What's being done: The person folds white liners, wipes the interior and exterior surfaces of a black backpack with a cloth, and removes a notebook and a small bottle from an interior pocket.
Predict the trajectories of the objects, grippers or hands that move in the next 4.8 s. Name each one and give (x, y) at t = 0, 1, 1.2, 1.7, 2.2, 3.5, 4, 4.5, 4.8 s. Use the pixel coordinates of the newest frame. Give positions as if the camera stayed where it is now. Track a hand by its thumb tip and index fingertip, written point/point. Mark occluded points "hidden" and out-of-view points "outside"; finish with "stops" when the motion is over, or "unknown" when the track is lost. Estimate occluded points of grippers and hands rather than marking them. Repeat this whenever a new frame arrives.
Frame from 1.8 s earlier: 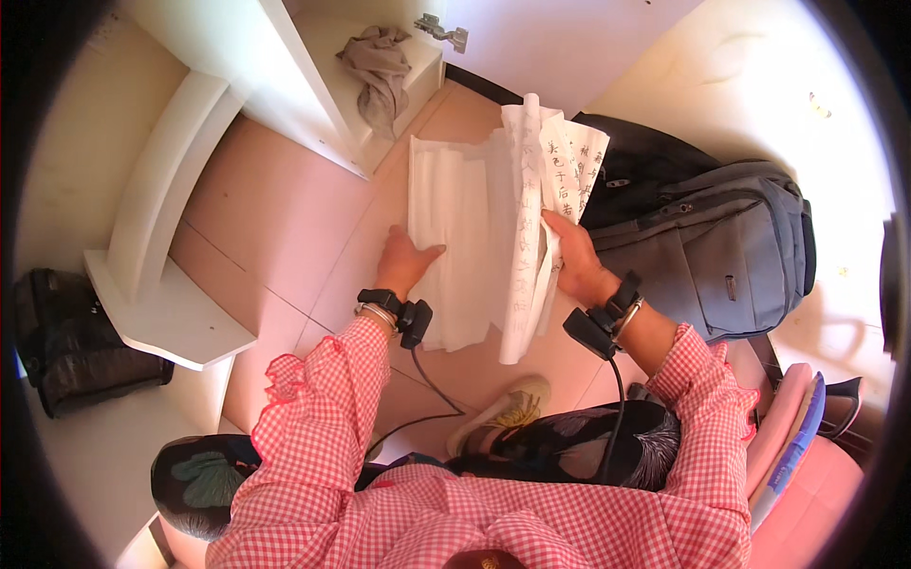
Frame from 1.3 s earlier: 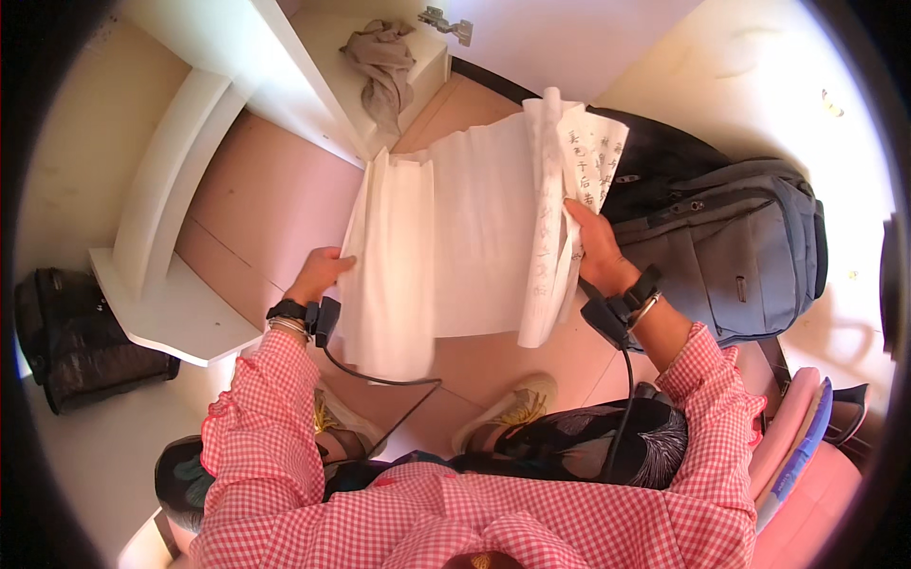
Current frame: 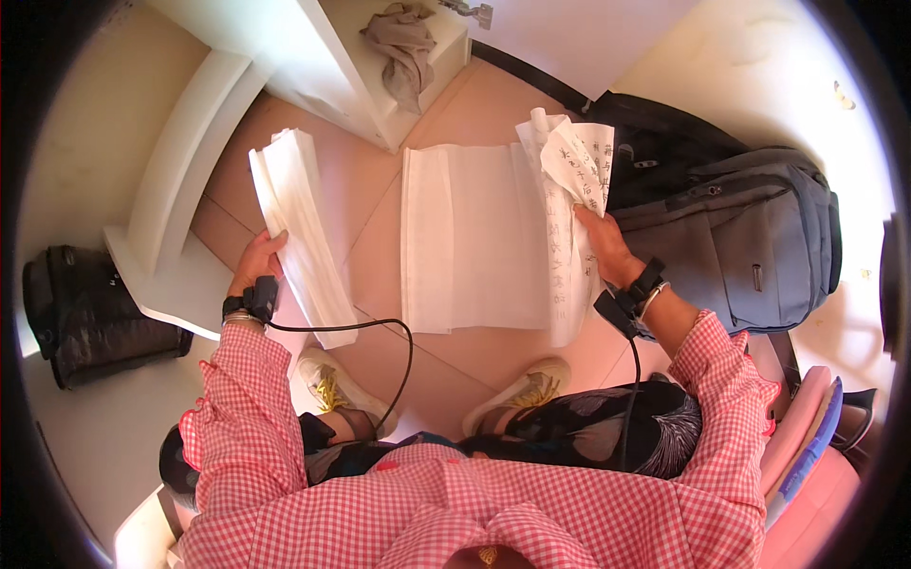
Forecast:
white paper sheets with calligraphy: (541, 230) (556, 224) (559, 224) (552, 224) (553, 224) (514, 227) (474, 235) (466, 243) (462, 230)
blank white paper sheet: (303, 235) (471, 224) (480, 225) (468, 218) (465, 218) hidden hidden hidden hidden
left hand: (286, 231)/(295, 224) (444, 208)/(459, 217) (452, 199)/(463, 210) (430, 182)/(450, 194) (429, 193)/(436, 206) (513, 246)/(511, 248) (422, 232)/(391, 237) (449, 228)/(441, 222) (475, 245)/(458, 217)
right hand: (575, 205)/(563, 210) (566, 207)/(555, 208) (567, 207)/(554, 211) (562, 210)/(549, 214) (561, 210)/(547, 213) (517, 226)/(516, 202) (515, 226)/(527, 212) (474, 240)/(477, 219) (444, 268)/(435, 249)

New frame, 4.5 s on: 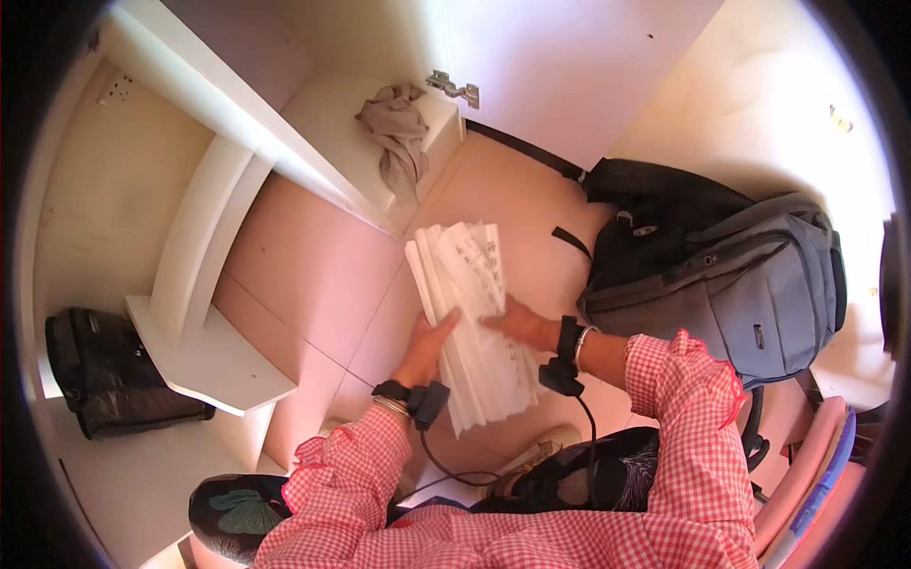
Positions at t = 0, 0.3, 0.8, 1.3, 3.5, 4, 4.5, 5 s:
white paper sheets with calligraphy: (473, 320) (467, 310) (418, 326) (444, 320) (415, 326) (439, 289) (452, 340) (425, 335)
left hand: (455, 308)/(448, 299) (480, 327)/(463, 297) (409, 313)/(416, 297) (439, 305)/(445, 286) (380, 270)/(378, 244) (402, 306)/(403, 262) (423, 343)/(435, 310) (419, 286)/(401, 211)
right hand: (480, 318)/(484, 293) (452, 348)/(443, 328) (449, 338)/(450, 304) (440, 303)/(431, 290) (429, 361)/(408, 328) (449, 329)/(437, 309) (470, 289)/(456, 288) (488, 292)/(484, 277)

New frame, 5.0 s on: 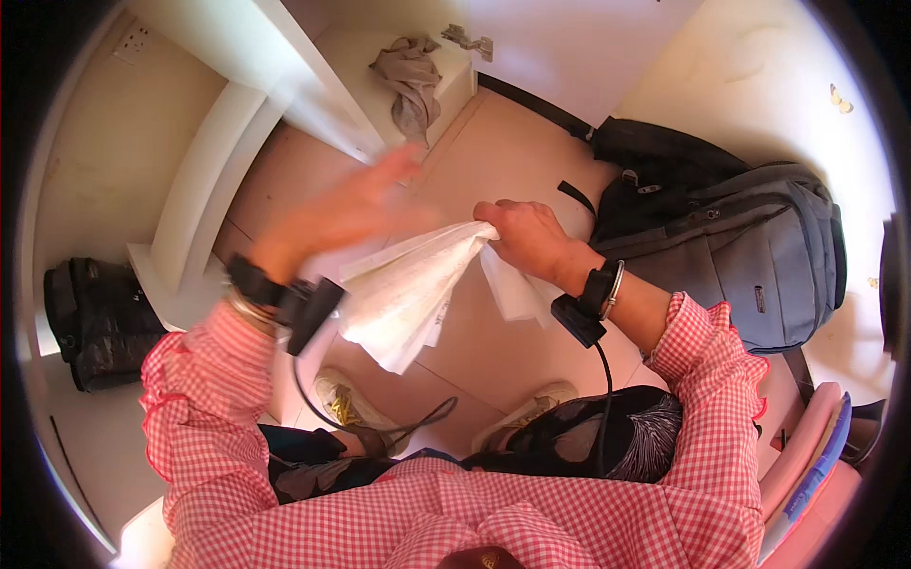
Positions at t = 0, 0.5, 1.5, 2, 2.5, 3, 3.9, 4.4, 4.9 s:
white paper sheets with calligraphy: (427, 277) (456, 241) (449, 240) (449, 222) (453, 248) (442, 264) (459, 202) (419, 269) (321, 232)
left hand: (425, 217)/(411, 152) (451, 216)/(451, 196) (416, 193)/(439, 171) (428, 193)/(412, 167) (439, 218)/(441, 207) (419, 191)/(423, 210) (412, 207)/(423, 195) (365, 202)/(387, 213) (311, 254)/(310, 228)
right hand: (490, 238)/(487, 223) (469, 223)/(469, 180) (439, 256)/(448, 195) (458, 261)/(471, 180) (468, 284)/(455, 213) (446, 298)/(440, 247) (444, 257)/(439, 220) (425, 311)/(413, 266) (328, 282)/(343, 247)

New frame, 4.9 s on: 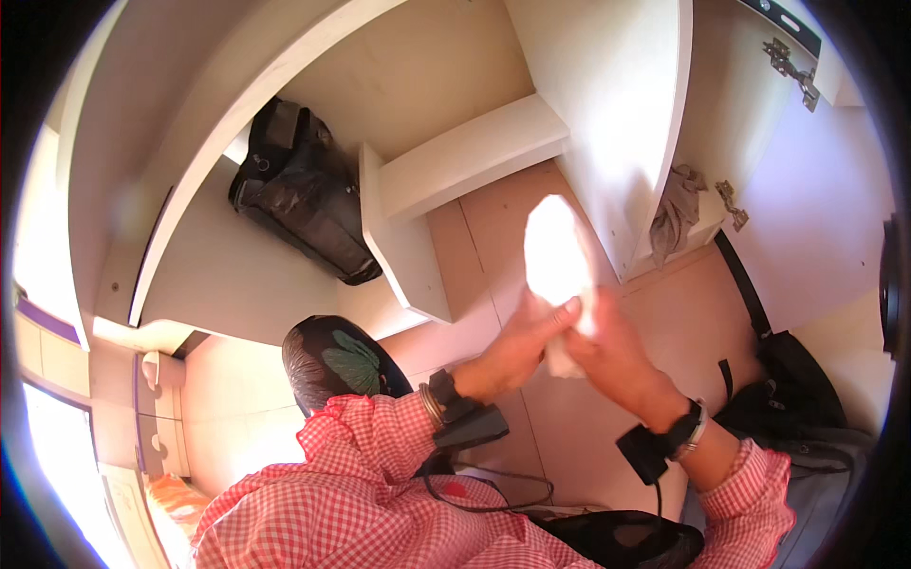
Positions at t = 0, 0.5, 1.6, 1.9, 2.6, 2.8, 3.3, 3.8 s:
white paper sheets with calligraphy: (559, 273) (355, 212) (238, 174) (256, 150) (235, 166) stops
left hand: (575, 294)/(567, 268) (358, 222)/(363, 204) (230, 159)/(219, 160) (260, 164)/(246, 164) (213, 166)/(199, 155) (208, 165)/(190, 164) (263, 183)/(265, 180) (561, 232)/(564, 235)
right hand: (564, 320)/(582, 302) (436, 349)/(439, 274) (553, 363)/(552, 351) (566, 371)/(565, 359) (567, 360)/(564, 350) (572, 356)/(571, 349) (571, 352)/(575, 347) (676, 325)/(674, 315)

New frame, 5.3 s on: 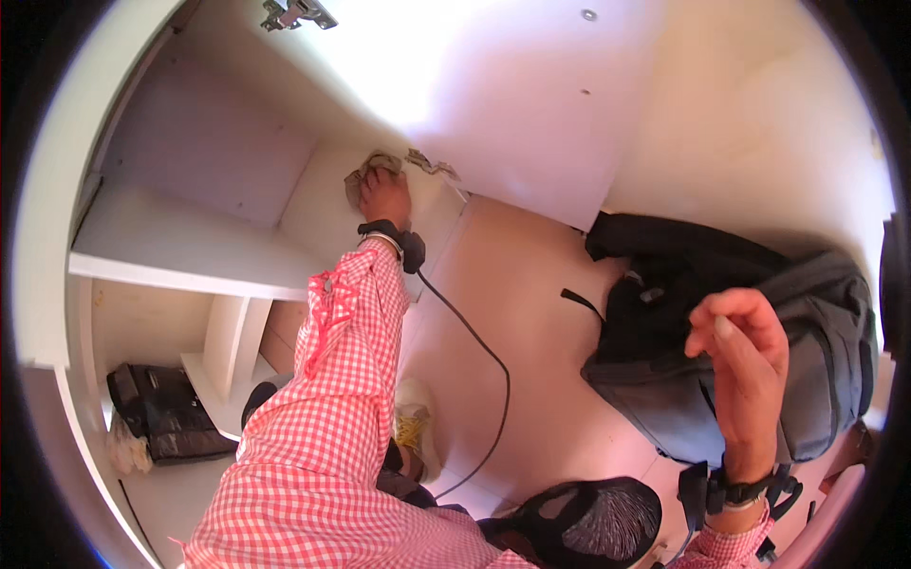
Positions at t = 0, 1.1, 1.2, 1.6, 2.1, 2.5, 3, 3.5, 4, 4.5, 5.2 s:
grey cloth: (373, 179) (303, 208) (330, 198) (409, 193) (347, 230) (303, 224) (330, 178) (368, 156) (265, 92) (255, 92) (398, 176)
left hand: (402, 176)/(383, 171) (329, 200)/(320, 197) (358, 200)/(352, 192) (435, 200)/(410, 177) (369, 201)/(332, 223) (326, 200)/(298, 211) (344, 174)/(335, 164) (318, 140)/(345, 128) (262, 64)/(269, 56) (237, 67)/(247, 59) (348, 155)/(367, 143)
right hand: (721, 322)/(714, 305) (735, 369)/(709, 374) (739, 383)/(713, 384) (761, 425)/(733, 414) (752, 417)/(740, 408) (722, 387)/(713, 385) (711, 405)/(708, 399) (750, 439)/(737, 426) (720, 406)/(712, 400) (713, 394)/(705, 391) (714, 422)/(708, 411)

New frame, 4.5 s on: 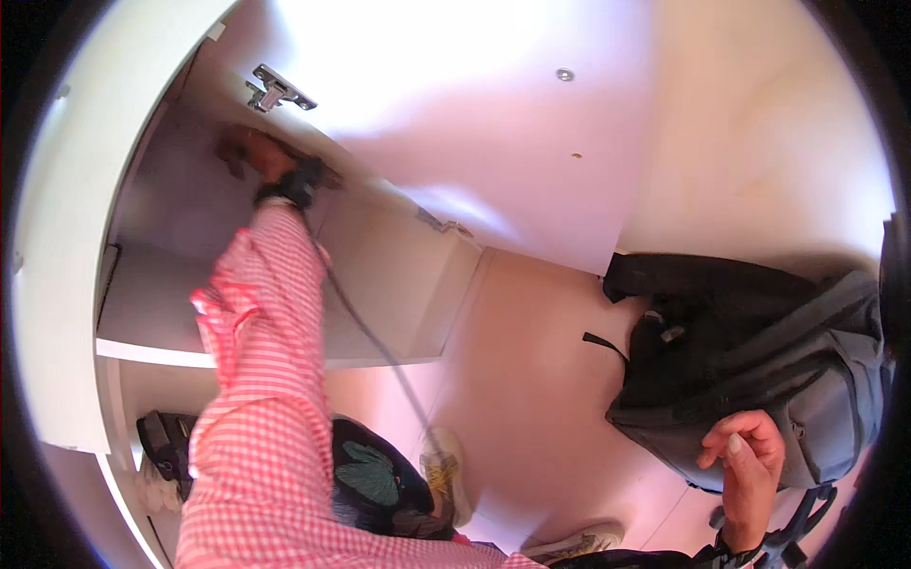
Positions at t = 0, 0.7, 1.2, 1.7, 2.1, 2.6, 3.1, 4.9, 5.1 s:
grey cloth: (263, 151) (411, 233) (414, 245) (334, 240) (350, 111) (317, 112) outside (465, 190) (530, 328)
left hand: (242, 128)/(252, 118) (359, 216)/(377, 201) (375, 246)/(396, 227) (287, 254)/(301, 221) (435, 102)/(363, 72) (393, 103)/(342, 62) outside (385, 191)/(383, 146) (383, 242)/(430, 153)
right hand: (734, 434)/(727, 430) (732, 466)/(727, 454) (745, 457)/(737, 445) (707, 444)/(699, 434) (727, 465)/(721, 454) (723, 480)/(718, 469) (730, 481)/(722, 473) (690, 481)/(680, 463) (716, 421)/(688, 364)

